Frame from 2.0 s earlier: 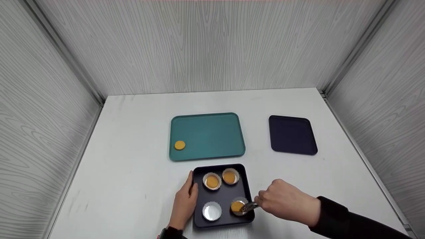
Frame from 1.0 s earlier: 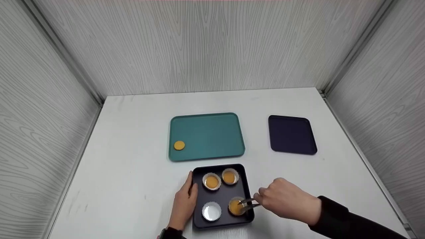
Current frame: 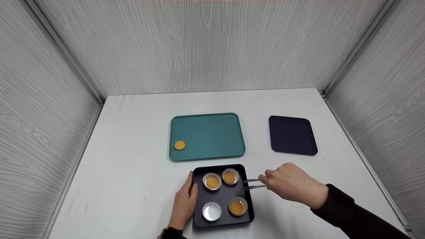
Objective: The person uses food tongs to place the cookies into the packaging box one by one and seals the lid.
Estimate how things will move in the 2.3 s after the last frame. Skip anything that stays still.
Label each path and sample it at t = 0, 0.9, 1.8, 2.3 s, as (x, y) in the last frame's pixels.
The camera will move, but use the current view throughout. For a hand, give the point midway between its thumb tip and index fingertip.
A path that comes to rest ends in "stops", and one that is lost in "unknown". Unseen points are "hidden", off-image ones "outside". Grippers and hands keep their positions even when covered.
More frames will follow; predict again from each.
metal food tongs: (258, 183) (245, 162) (217, 148) hidden
right hand: (268, 179) (251, 159) (217, 144) unknown

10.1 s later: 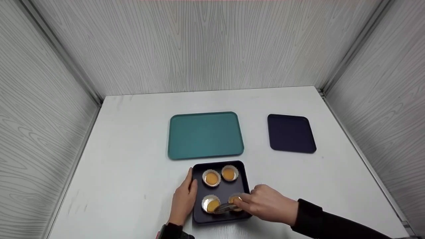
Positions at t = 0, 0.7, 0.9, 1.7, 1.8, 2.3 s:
metal food tongs: (233, 206) (240, 192) (246, 179) (274, 146) (275, 145) (270, 143)
right hand: (236, 199) (244, 187) (250, 178) (274, 147) (275, 146) (271, 143)

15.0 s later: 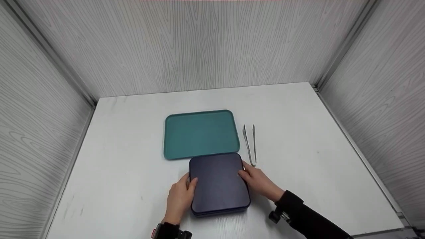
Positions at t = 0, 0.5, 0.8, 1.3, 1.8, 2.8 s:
left hand: (191, 173) (190, 171) (191, 166) (209, 173) (210, 175) unknown
right hand: (236, 161) (237, 161) (238, 157) (224, 172) (223, 174) unknown

